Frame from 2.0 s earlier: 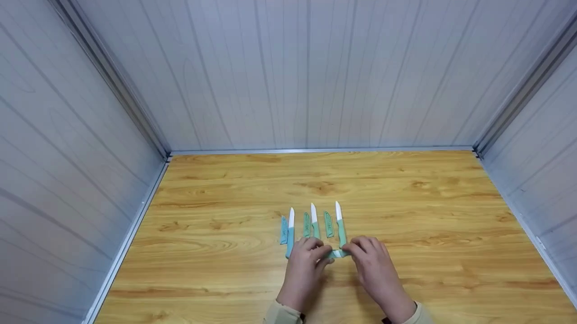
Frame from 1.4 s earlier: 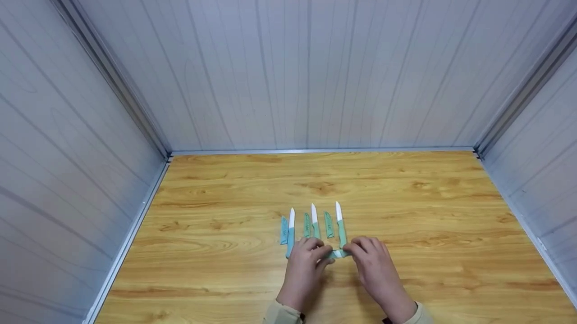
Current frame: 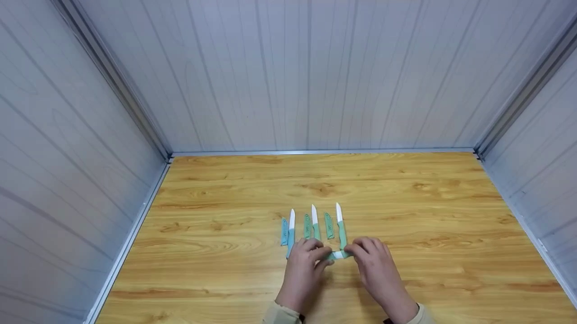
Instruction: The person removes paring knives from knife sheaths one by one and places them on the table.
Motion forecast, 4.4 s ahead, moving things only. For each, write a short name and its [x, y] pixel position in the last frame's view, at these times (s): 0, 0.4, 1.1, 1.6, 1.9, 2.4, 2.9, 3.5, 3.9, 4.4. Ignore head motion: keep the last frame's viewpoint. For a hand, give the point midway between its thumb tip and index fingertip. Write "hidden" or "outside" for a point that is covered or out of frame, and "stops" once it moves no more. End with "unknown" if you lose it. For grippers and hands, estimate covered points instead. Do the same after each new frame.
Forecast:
green paring knife with white blade: [344, 255] [345, 255] [346, 254] [348, 253] [348, 253] [350, 253] [357, 252] [353, 252] [353, 255] [355, 250]
left hand: [331, 255] [331, 255] [331, 255] [330, 254] [330, 254] [327, 254] [319, 251] [320, 254] stops
right hand: [346, 252] [347, 252] [348, 251] [350, 250] [350, 250] [353, 251] [358, 250] [355, 250] stops

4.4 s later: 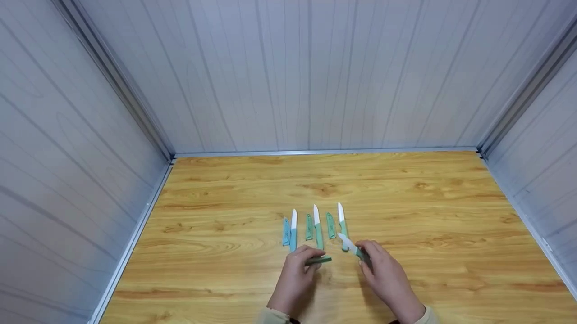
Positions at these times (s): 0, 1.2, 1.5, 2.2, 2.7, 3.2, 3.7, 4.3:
green paring knife with white blade: [357, 250] [356, 256] [355, 256] [349, 258] [346, 257] [338, 255] [327, 255] [307, 251]
green knife sheath: [318, 260] [319, 263] [319, 263] [320, 262] [320, 263] [316, 263] [304, 259] [282, 254]
left hand: [321, 257] [322, 262] [320, 260] [317, 257] [317, 255] [313, 254] [299, 251] [278, 246]
right hand: [354, 252] [349, 257] [347, 256] [344, 259] [340, 259] [334, 253] [323, 255] [304, 251]

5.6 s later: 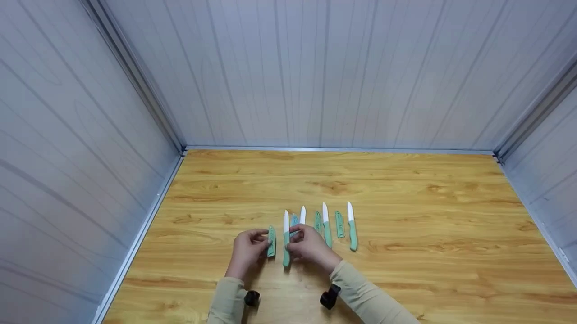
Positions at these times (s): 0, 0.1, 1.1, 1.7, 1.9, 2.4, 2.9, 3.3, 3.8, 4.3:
green paring knife with white blade: [287, 238] [285, 237] [277, 233] [276, 232] stops
right hand: [284, 238] [283, 238] [274, 232] stops

